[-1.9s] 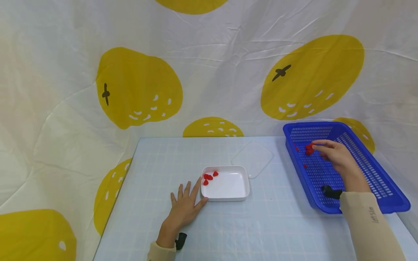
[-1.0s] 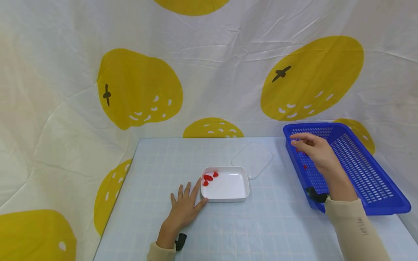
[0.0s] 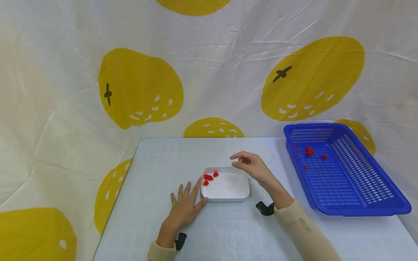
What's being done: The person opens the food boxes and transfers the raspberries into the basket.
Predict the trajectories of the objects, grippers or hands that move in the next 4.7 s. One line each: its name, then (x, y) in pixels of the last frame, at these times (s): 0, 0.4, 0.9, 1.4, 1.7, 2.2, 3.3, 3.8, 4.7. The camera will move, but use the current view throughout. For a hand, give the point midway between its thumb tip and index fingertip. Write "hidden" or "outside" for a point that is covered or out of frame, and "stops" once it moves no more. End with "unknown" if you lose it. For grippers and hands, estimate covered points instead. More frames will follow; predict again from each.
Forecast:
red raspberry: (206, 183) (206, 183) (206, 183) (206, 183) (205, 183) (206, 183) (210, 179) (219, 174) (245, 163)
right hand: (231, 162) (215, 172) (206, 178) (204, 182) (205, 182) (206, 183) (210, 179) (219, 174) (247, 163)

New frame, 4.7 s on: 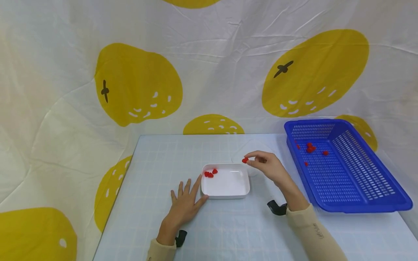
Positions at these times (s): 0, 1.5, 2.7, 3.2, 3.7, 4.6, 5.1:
red raspberry: (245, 160) (315, 143) hidden (313, 154) stops
right hand: (247, 160) (318, 143) (293, 139) (255, 147) (228, 157) (209, 172) (208, 175)

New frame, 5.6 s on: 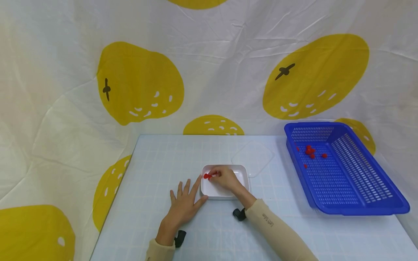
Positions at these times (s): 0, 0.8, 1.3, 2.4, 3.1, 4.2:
red raspberry: (210, 175) (210, 176) (215, 172) (251, 155) (290, 144) (311, 147)
right hand: (209, 178) (209, 178) (214, 173) (252, 155) (292, 144) (313, 146)

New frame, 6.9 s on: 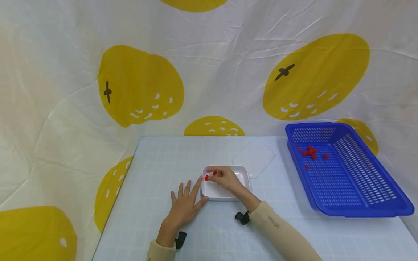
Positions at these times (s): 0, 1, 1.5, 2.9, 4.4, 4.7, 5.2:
red raspberry: (206, 178) (207, 179) (208, 177) (233, 165) (295, 144) (307, 142) (313, 148)
right hand: (206, 175) (207, 180) (207, 179) (232, 166) (297, 143) (309, 140) (315, 146)

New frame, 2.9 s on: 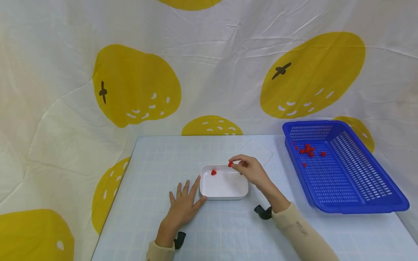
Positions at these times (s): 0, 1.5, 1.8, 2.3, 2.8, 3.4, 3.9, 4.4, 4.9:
red raspberry: (231, 164) (292, 143) (305, 140) (311, 146) (330, 167) stops
right hand: (230, 165) (295, 141) (306, 139) (313, 144) (314, 138) (283, 138) (250, 148) (221, 161) (214, 170)

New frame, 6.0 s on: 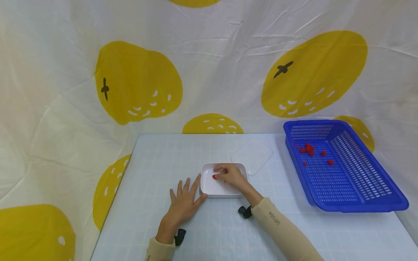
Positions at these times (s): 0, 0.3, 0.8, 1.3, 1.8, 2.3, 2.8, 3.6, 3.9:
red raspberry: (214, 176) (214, 177) (214, 177) (213, 176) (218, 170) (229, 164) (248, 156) (279, 144) (292, 141)
right hand: (214, 175) (215, 179) (215, 178) (214, 176) (218, 171) (230, 164) (249, 156) (282, 144) (296, 141)

